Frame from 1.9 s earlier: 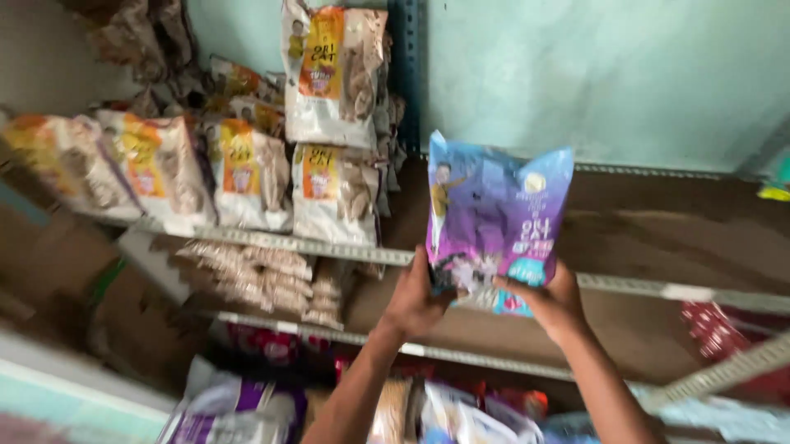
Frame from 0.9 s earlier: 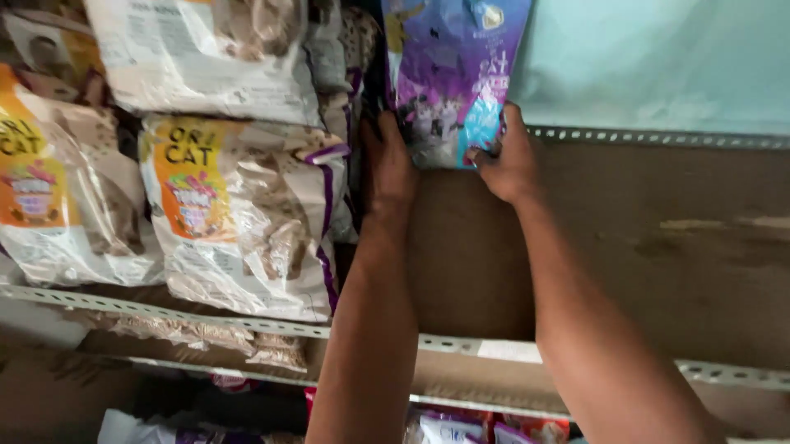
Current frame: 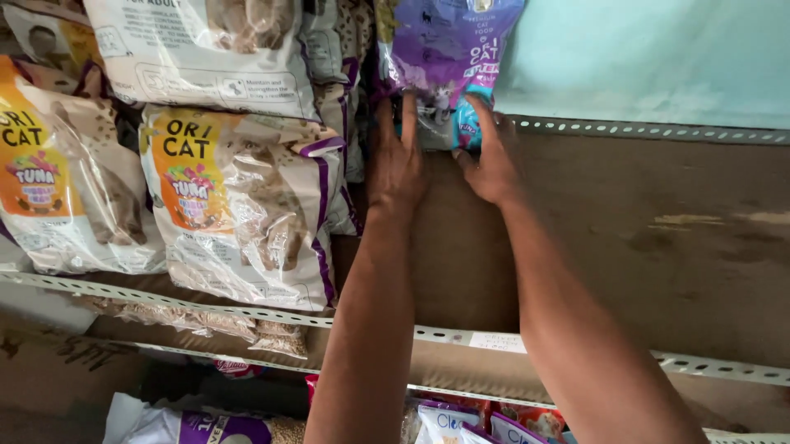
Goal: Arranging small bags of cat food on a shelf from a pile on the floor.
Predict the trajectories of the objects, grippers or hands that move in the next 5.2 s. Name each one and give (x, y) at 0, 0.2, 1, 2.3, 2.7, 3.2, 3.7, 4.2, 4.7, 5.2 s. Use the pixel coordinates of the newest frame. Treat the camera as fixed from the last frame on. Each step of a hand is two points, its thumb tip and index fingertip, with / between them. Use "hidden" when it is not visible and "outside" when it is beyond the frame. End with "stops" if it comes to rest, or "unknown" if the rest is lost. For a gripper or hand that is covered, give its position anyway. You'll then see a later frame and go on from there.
blue and purple Ori Cat kitten food bag: (444, 62) (443, 64) (438, 63) hidden hidden hidden hidden hidden outside outside
left hand: (431, 144)/(406, 97) (410, 150)/(398, 84) (434, 206)/(441, 186) outside outside outside outside outside unknown
right hand: (456, 151)/(468, 93) (453, 147)/(467, 86) (452, 168)/(465, 105) outside outside outside outside outside unknown

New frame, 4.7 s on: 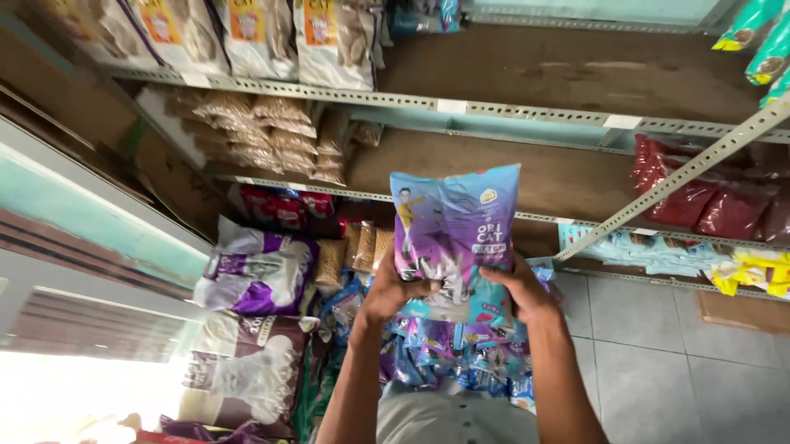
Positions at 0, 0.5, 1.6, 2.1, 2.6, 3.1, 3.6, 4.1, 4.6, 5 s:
blue and purple Ori Cat kitten food bag: (454, 244) (452, 182) outside outside outside outside (427, 18) stops
blue and purple Ori Cat kitten food bag: (489, 338) (489, 338) (489, 338) (489, 338) (489, 338) (489, 338) (489, 338) (489, 338) (489, 338) (492, 314)
left hand: (448, 287)/(429, 236) (453, 240)/(427, 190) (411, 38)/outside (408, 34)/(412, 19) (415, 30)/outside (414, 34)/outside (417, 59)/(423, 41) (439, 220)/(439, 213) (463, 337)/(461, 328) (470, 326)/(461, 315)
right hand: (470, 269)/(479, 250) (457, 246)/(477, 222) (441, 28)/(457, 9) (437, 17)/outside (447, 10)/outside (442, 25)/(444, 13) (438, 99)/(436, 95) (473, 217)/(471, 212) (493, 337)/(493, 329) (499, 323)/(511, 309)

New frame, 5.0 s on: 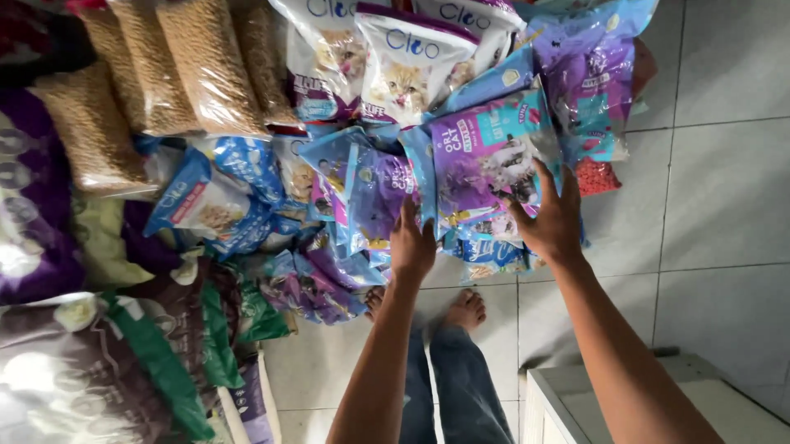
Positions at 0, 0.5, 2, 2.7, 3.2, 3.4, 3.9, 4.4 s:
left hand: (436, 219)/(414, 193) (435, 198)/(430, 202) unknown
right hand: (507, 202)/(537, 160) (523, 189)/(541, 154) unknown

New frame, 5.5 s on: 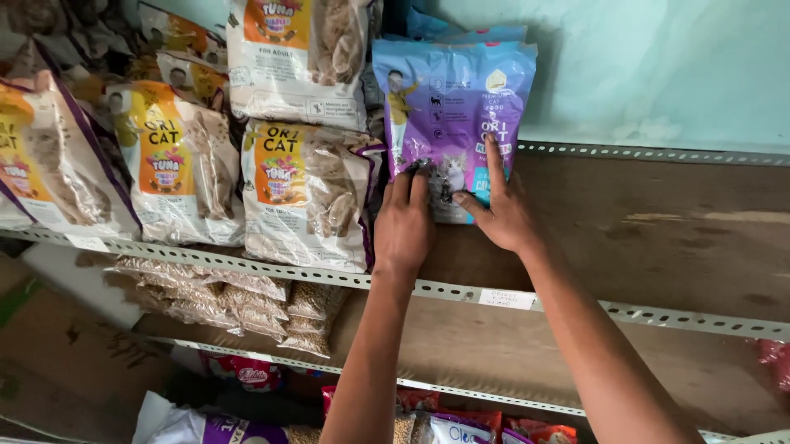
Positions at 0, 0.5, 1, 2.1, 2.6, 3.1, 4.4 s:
blue and purple Ori Cat kitten food bag: (451, 130) (453, 111) stops
blue and purple Ori Cat kitten food bag: outside outside outside outside outside outside (642, 404)
left hand: (419, 201)/(422, 175) (429, 233)/(442, 215) outside outside outside outside outside
right hand: (449, 189)/(486, 127) (512, 267)/(517, 233) outside outside outside outside outside

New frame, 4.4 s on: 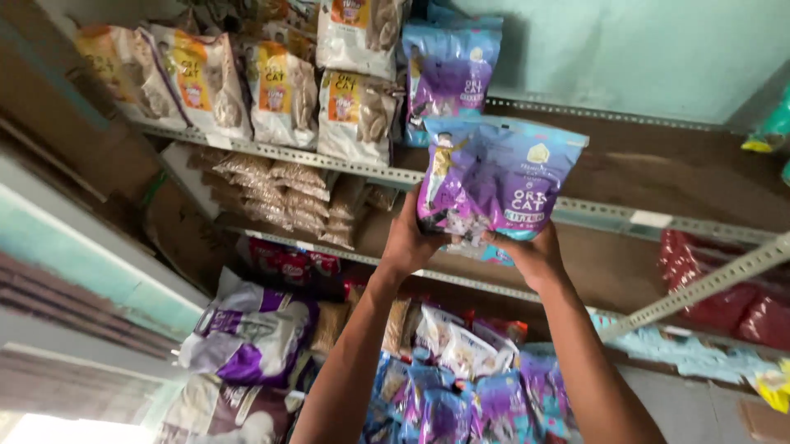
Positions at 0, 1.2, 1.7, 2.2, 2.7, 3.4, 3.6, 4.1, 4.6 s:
blue and purple Ori Cat kitten food bag: (494, 187) (445, 112) (445, 109) (442, 106) (445, 107) (430, 156) hidden hidden hidden
left hand: (462, 239)/(429, 181) (437, 142)/(417, 113) (455, 148)/(416, 114) (452, 152)/(416, 117) (458, 151)/(418, 114) (452, 335)/(450, 317) (436, 441)/(434, 425) outside (495, 437)/(475, 420)
right hand: (480, 238)/(503, 207) (449, 134)/(464, 152) (455, 139)/(481, 123) (418, 110)/(421, 77) (453, 139)/(452, 111) (488, 347)/(487, 326) (480, 432)/(479, 416) outside (511, 439)/(529, 415)

